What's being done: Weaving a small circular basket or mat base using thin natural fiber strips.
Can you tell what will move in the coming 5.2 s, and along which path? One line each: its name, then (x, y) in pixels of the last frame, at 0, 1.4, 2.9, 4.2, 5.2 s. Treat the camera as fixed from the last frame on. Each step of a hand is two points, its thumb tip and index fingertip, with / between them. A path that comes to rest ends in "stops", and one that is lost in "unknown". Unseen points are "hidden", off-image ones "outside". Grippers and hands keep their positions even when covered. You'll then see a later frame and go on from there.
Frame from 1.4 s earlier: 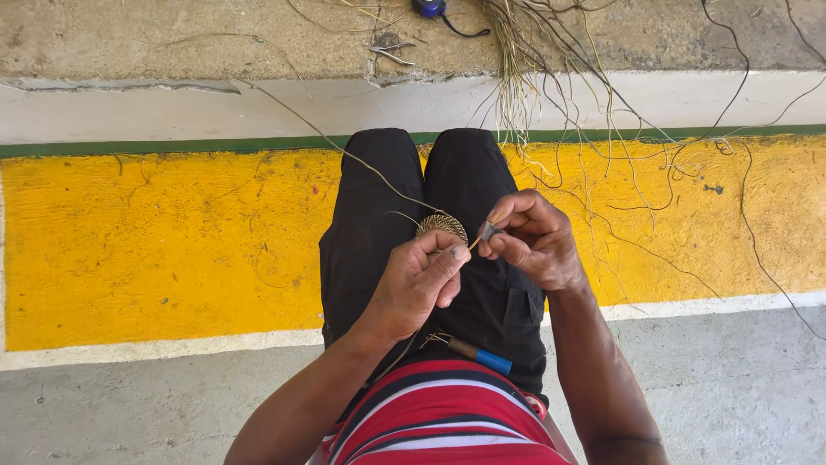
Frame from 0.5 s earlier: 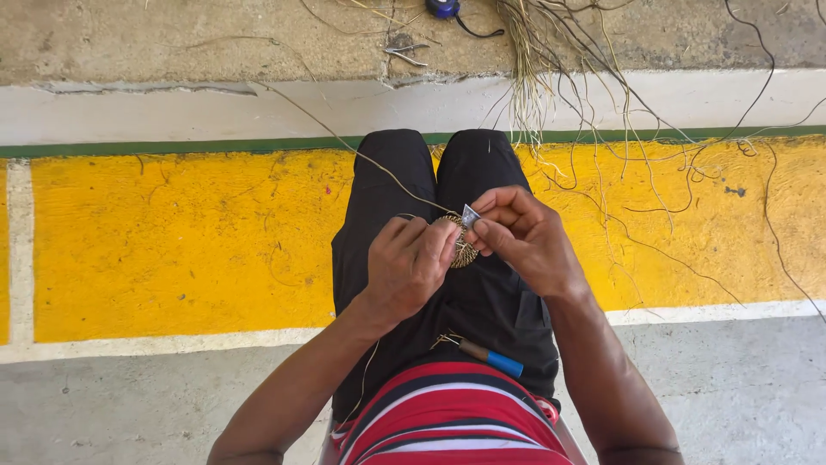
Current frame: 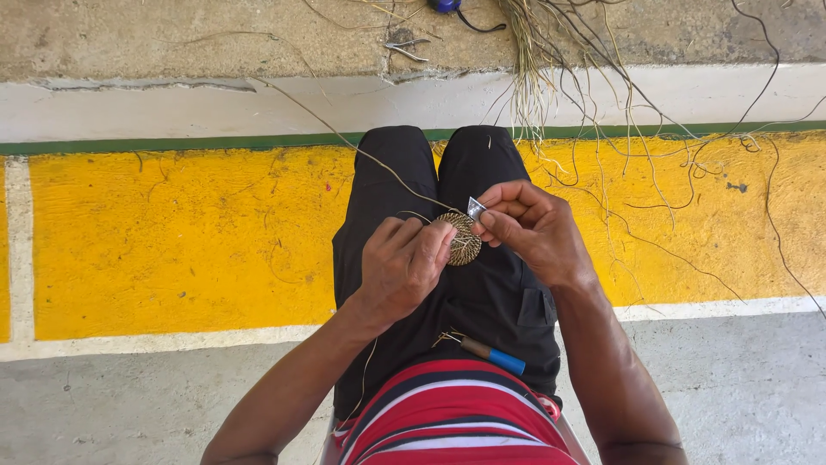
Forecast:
small round woven fiber base: (458, 240) (458, 240) (422, 219) (464, 285) (471, 281)
thin pale fiber strip: (369, 362) (404, 343) hidden (498, 228) (498, 228)
small metal knife blade: (475, 208) (465, 221) hidden hidden hidden
awl with blue and brown handle: (492, 355) (492, 355) (492, 355) (494, 311) (480, 301)
left hand: (453, 234)/(448, 224) (456, 233)/(451, 232) (429, 223)/(426, 213) (452, 267)/(452, 262) (452, 273)/(450, 270)
right hand: (489, 217)/(484, 201) (472, 228)/(470, 223) (463, 233)/(465, 250) (501, 312)/(505, 309) (480, 299)/(486, 296)

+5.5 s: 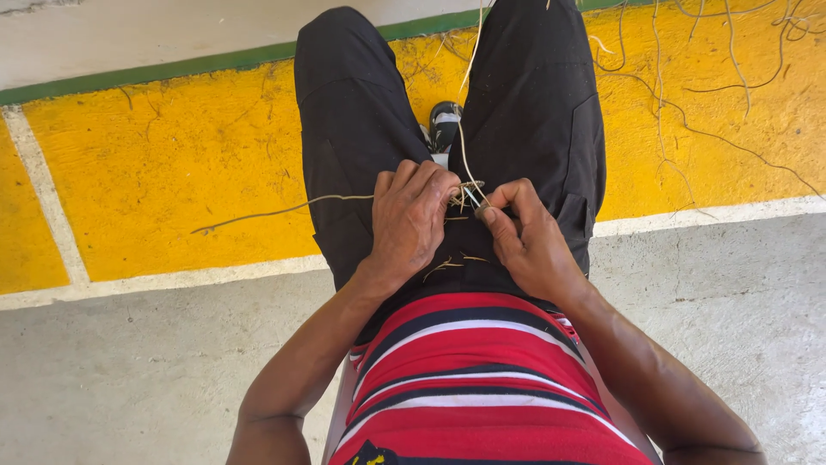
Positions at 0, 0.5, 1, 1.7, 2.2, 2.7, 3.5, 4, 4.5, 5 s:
small round woven fiber base: (462, 192) (462, 191) (459, 199) (452, 199) (450, 205) (457, 211) (470, 216) stops
thin pale fiber strip: (463, 110) (463, 110) (512, 232) (501, 249) (557, 232) (513, 254) (492, 159) (532, 123) (549, 121) (563, 125)
awl with blue and brown handle: (487, 213) (499, 232) (510, 280) stops
left hand: (455, 189)/(458, 182) (452, 184)/(456, 180) (457, 187)/(458, 174) (452, 186)/(453, 181) (453, 199)/(456, 192) (458, 209)/(459, 201) (455, 214)/(467, 207) (461, 210)/(470, 204) (459, 212)/(470, 205) (461, 212)/(478, 197)
right hand: (490, 211)/(498, 206) (503, 220)/(505, 224) (485, 210)/(494, 205) (471, 204)/(475, 198) (475, 208)/(477, 199) (475, 201)/(468, 192) (555, 50)/(553, 58) outside (604, 98)/(593, 105) (615, 141)/(608, 143)

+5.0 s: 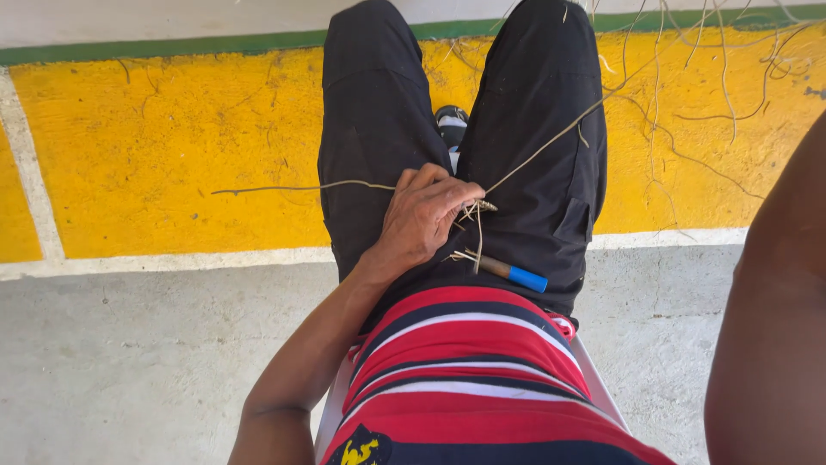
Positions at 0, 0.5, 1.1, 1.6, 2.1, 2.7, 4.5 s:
small round woven fiber base: (476, 205) (474, 208) (471, 202) (468, 191) (466, 192) (454, 204) (474, 155)
thin pale fiber strip: (568, 128) (580, 132) (557, 127) (522, 115) (554, 181) (509, 105) hidden
left hand: (464, 206)/(482, 192) (462, 210)/(480, 196) (474, 198)/(474, 190) (472, 189)/(472, 176) (470, 191)/(473, 166) (451, 192)/(453, 183) (459, 138)/(467, 126)
right hand: (610, 151)/(604, 153) (603, 171)/(599, 171) (591, 105)/(591, 102) (488, 195)/(497, 189) (480, 191)/(482, 185) (473, 218)/(474, 203) unknown

